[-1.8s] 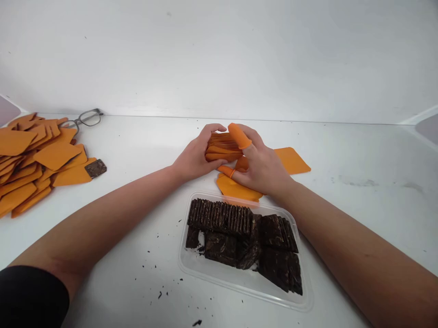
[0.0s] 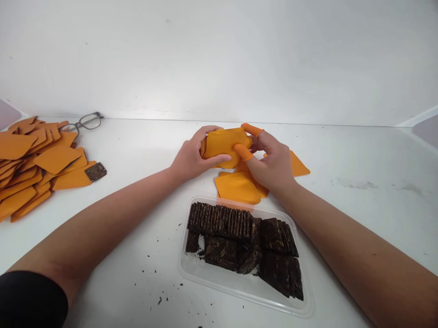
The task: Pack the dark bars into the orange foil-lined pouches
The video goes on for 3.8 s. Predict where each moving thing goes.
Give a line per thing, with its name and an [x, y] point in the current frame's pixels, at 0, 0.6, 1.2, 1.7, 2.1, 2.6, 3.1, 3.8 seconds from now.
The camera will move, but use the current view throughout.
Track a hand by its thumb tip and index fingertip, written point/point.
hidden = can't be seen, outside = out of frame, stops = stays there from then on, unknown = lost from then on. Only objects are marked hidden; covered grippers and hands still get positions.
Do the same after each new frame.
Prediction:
stack of orange pouches: [222, 149] [219, 152] [215, 153] [218, 147] [222, 151] [232, 159] stops
orange foil-lined pouch: [227, 146] [226, 147] [236, 146] [249, 138] [249, 136] [252, 133] [257, 133] [293, 112]
left hand: [230, 159]/[220, 131] [230, 156]/[224, 131] [233, 164]/[223, 138] [223, 149]/[211, 133] [214, 141]/[206, 138] [207, 135]/[201, 136] [208, 135]/[207, 138] [276, 117]/[248, 150]
right hand: [234, 148]/[239, 127] [245, 140]/[244, 128] [250, 137]/[250, 139] [264, 127]/[260, 132] [266, 126]/[263, 133] [268, 126]/[263, 131] [274, 125]/[268, 129] [307, 110]/[313, 86]

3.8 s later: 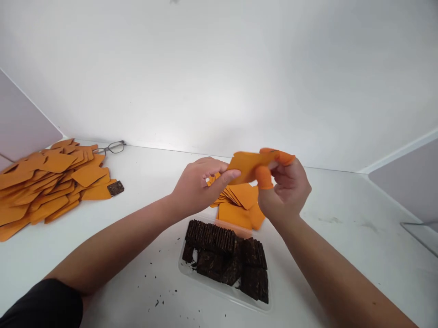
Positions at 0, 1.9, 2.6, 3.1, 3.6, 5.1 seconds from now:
orange foil-lined pouch: [249, 167] hidden [328, 261] [305, 258] [292, 254] [256, 253]

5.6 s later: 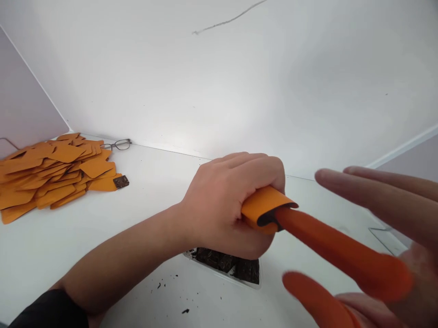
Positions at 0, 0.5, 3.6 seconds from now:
orange foil-lined pouch: [267, 209] [282, 230] [241, 179]
left hand: [261, 208]/[262, 208] [262, 232]/[290, 226] [266, 185]/[238, 185]

